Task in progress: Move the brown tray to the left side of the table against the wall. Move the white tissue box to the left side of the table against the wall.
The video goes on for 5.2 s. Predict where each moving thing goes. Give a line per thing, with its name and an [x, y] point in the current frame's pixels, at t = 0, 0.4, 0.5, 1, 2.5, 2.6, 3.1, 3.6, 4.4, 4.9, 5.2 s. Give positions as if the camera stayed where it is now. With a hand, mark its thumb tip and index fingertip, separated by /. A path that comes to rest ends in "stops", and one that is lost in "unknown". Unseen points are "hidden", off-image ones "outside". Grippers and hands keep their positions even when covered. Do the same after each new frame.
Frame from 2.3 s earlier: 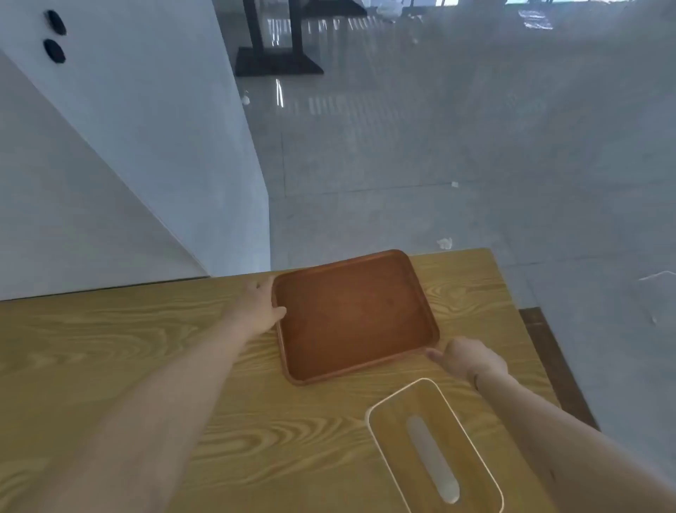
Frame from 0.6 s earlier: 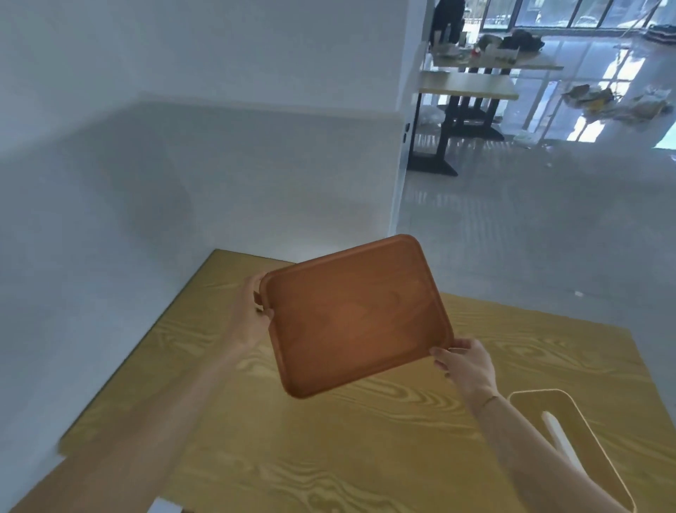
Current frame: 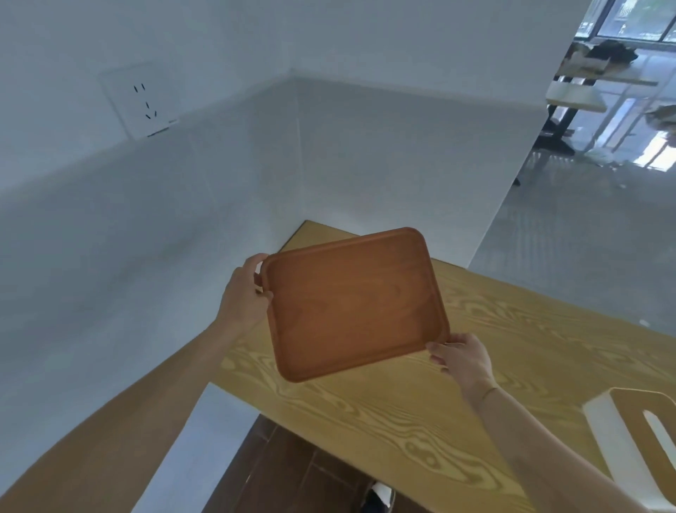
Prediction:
brown tray: [354, 304] [380, 289] [388, 289] [409, 300] [414, 294] [414, 293] [415, 290] [419, 281] stops
left hand: [271, 293]/[270, 256] [313, 263]/[316, 232] [325, 258]/[330, 229] [358, 266]/[368, 245] [369, 295]/[357, 280] [367, 299]/[357, 281] [367, 299]/[357, 279] [373, 290]/[363, 269] [389, 294]/[381, 286] [451, 376]/[457, 358] [511, 427]/[521, 406]
right hand: [426, 345]/[443, 340] [440, 336]/[453, 335] [442, 337]/[456, 338] [451, 347]/[465, 352] [441, 339]/[472, 329] [441, 338]/[471, 326] [447, 329]/[472, 320] [449, 319]/[474, 309] [465, 346]/[482, 348] [572, 478]/[585, 476] outside

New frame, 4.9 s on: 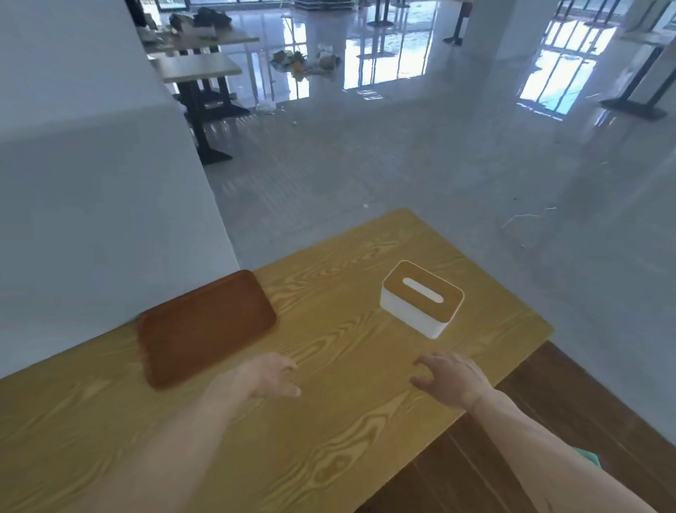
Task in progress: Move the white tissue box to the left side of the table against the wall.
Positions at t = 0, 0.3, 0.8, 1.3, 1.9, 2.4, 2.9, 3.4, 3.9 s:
white tissue box with wooden lid: [420, 297] [420, 297] [420, 297] [416, 301] [414, 307] [409, 321] [360, 365] outside outside
left hand: [300, 390]/[292, 364] [361, 381]/[355, 354] [383, 334]/[379, 308] [395, 302]/[411, 260] [400, 310]/[416, 261] [404, 340]/[395, 277] [375, 420]/[331, 338] outside outside
right hand: [409, 375]/[412, 360] [484, 385]/[481, 368] [474, 347]/[478, 327] [431, 315]/[457, 277] [425, 325]/[449, 276] [441, 343]/[432, 277] [412, 401]/[374, 318] outside/[217, 466] outside

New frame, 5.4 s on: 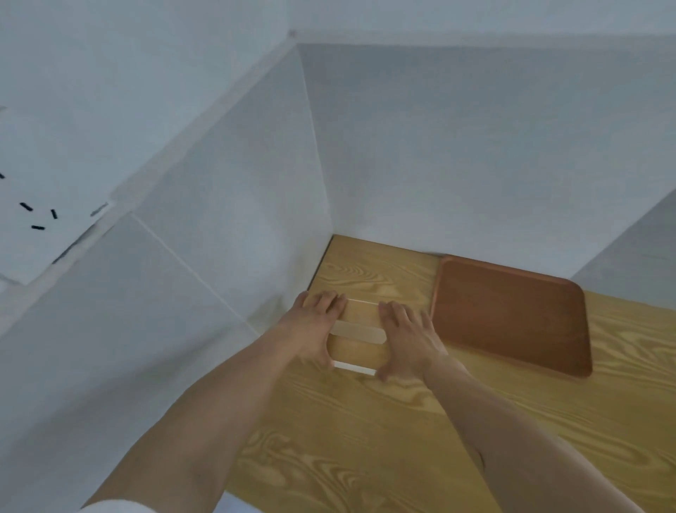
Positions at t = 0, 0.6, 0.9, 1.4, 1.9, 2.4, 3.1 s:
white tissue box with wooden lid: [357, 336] [348, 309] [350, 308] [347, 306] [347, 296] [351, 261] [352, 239]
left hand: [335, 366]/[343, 292] [324, 334]/[343, 272] [325, 333]/[344, 271] [335, 361]/[331, 315] [326, 353]/[330, 307] [337, 299]/[337, 268] [340, 274]/[339, 244]
right hand: [375, 375]/[382, 298] [362, 343]/[372, 278] [361, 342]/[373, 277] [359, 362]/[373, 323] [356, 353]/[368, 313] [359, 308]/[369, 272] [360, 284]/[369, 248]

